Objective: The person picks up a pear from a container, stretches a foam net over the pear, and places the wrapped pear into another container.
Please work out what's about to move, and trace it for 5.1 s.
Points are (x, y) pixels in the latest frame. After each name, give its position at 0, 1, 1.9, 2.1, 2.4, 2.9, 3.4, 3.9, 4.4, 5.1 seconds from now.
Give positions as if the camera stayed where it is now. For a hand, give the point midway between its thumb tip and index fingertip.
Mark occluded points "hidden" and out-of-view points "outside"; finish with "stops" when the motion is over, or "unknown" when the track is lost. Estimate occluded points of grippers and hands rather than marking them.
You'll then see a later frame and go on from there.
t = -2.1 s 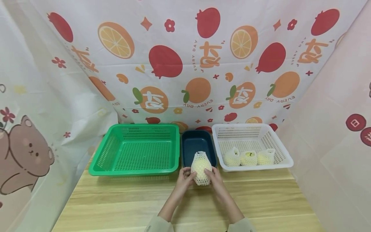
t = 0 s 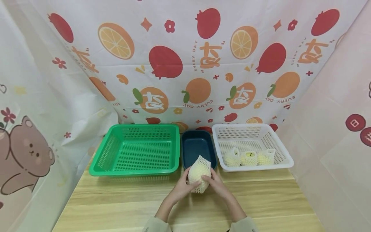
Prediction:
pear in white foam net: (199, 174) (206, 172) (229, 164) (233, 164) (237, 163) (241, 163) (244, 159) (247, 137) (237, 125) (225, 141)
left hand: (186, 174) (194, 176) (198, 167) (205, 168) (213, 168) (215, 166) (214, 162) stops
right hand: (194, 171) (194, 172) (222, 164) (228, 163) (231, 163) (236, 162) (238, 158) (243, 135) (230, 123) (217, 140)

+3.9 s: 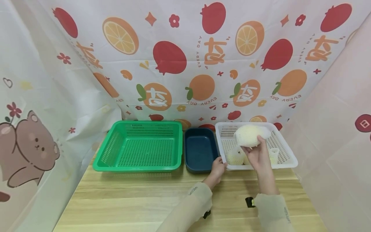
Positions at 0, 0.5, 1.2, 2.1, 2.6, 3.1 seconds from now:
pear in white foam net: (250, 135) (241, 124) (228, 139) (228, 142) (227, 143) hidden
right hand: (246, 133) (234, 121) (220, 139) (219, 139) (218, 140) unknown

